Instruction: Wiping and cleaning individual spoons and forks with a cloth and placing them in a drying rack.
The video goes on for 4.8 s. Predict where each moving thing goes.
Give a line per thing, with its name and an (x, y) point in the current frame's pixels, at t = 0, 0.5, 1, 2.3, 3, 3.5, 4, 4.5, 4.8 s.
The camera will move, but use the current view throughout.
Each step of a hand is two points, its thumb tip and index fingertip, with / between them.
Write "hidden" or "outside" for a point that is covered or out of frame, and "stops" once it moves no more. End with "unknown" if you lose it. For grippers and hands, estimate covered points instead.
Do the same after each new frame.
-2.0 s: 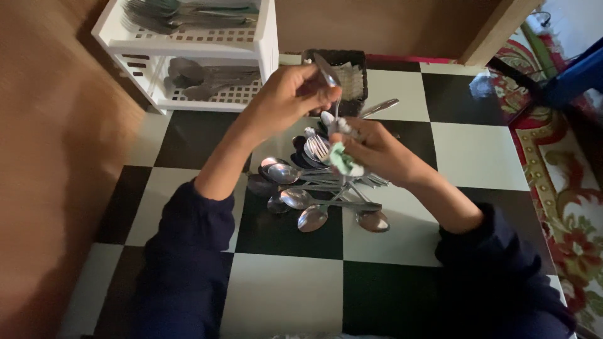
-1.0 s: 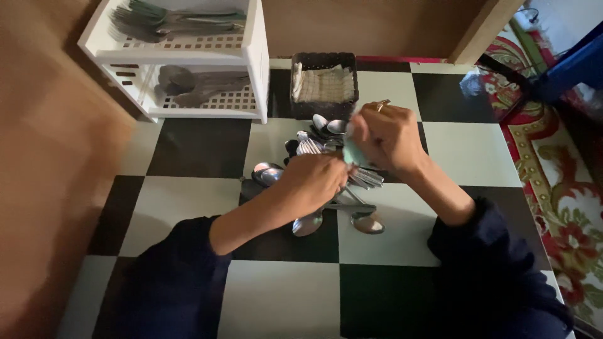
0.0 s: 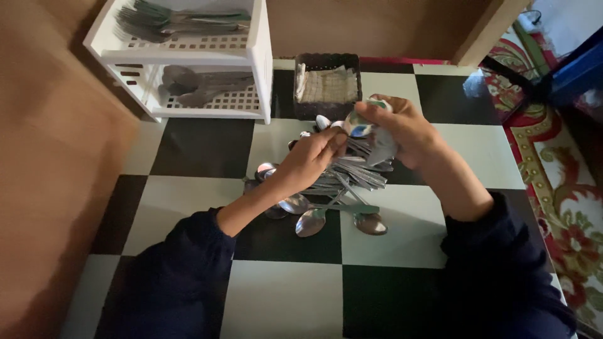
pale green and white cloth: (377, 134) (335, 151) (388, 120) (337, 136) (342, 125) (375, 147) (320, 141) (352, 138) (385, 124)
metal spoon: (345, 134) (338, 154) (353, 144) (333, 109) (338, 131) (343, 148) (312, 109) (311, 124) (348, 126)
left hand: (342, 139)/(344, 144) (341, 157)/(336, 158) (347, 151)/(346, 146) (334, 137)/(336, 119) (321, 131)/(326, 123) (336, 154)/(335, 149) (312, 118)/(317, 117) (304, 102)/(299, 114) (338, 139)/(337, 130)
right hand: (367, 102)/(361, 113) (341, 132)/(345, 127) (398, 80)/(384, 88) (329, 133)/(340, 112) (347, 142)/(355, 132) (368, 149)/(358, 142) (325, 161)/(329, 127) (337, 152)/(344, 135) (381, 91)/(375, 115)

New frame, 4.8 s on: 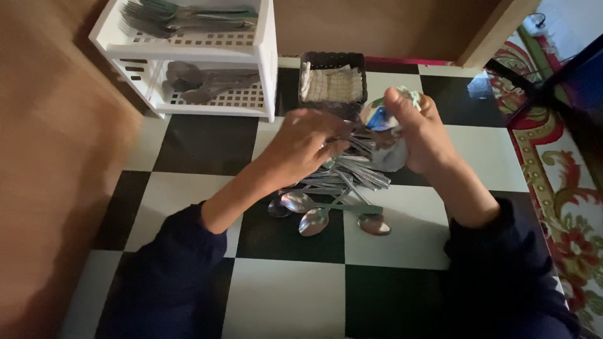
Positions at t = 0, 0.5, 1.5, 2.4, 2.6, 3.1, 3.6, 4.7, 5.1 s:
pale green and white cloth: (394, 127) (363, 116) (389, 107) (398, 117) (395, 117) (382, 120) (422, 141) (337, 133) (365, 127)
metal spoon: (356, 128) (329, 136) (321, 170) (216, 84) (217, 86) hidden hidden hidden hidden
metal spoon: hidden hidden hidden hidden hidden hidden (333, 151) (333, 162) (350, 162)
left hand: (346, 140)/(345, 131) (323, 141)/(321, 144) (339, 182)/(354, 174) (227, 80)/(225, 75) (231, 87)/(227, 75) (274, 124)/(271, 122) (346, 156)/(347, 151) (345, 165)/(335, 167) (360, 176)/(346, 181)
right hand: (391, 94)/(384, 117) (340, 138)/(333, 123) (395, 95)/(396, 93) (400, 95)/(397, 102) (399, 97)/(394, 100) (380, 108)/(380, 106) (372, 131)/(368, 128) (350, 130)/(346, 122) (366, 116)/(369, 129)

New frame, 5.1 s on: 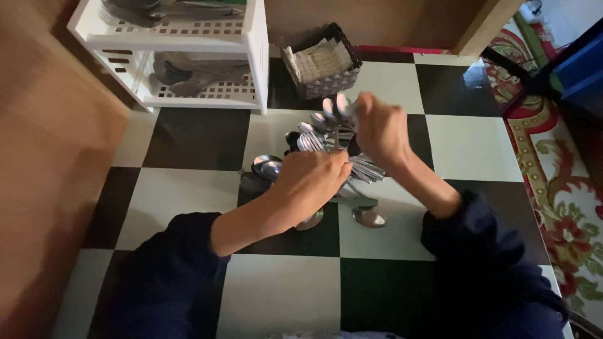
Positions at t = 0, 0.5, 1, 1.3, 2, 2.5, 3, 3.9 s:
pale green and white cloth: (355, 115) (347, 135) (370, 108) (365, 134) (331, 157) (343, 158) (335, 147) (362, 139)
metal spoon: (339, 153) (334, 162) (332, 155) (335, 153) (339, 136) (357, 110) (325, 141) (272, 157)
left hand: (350, 166)/(336, 171) (351, 155)/(342, 169) (344, 151)/(338, 159) (351, 159)/(345, 183) (326, 158)/(334, 180) (340, 173)/(343, 177) (311, 139)/(314, 137) (293, 148)/(294, 145)
right hand: (356, 104)/(359, 117) (358, 111)/(359, 118) (383, 81)/(371, 99) (376, 113)/(365, 121) (336, 122)/(324, 143) (345, 120)/(339, 137) (333, 152)/(341, 142) (368, 151)/(368, 139)

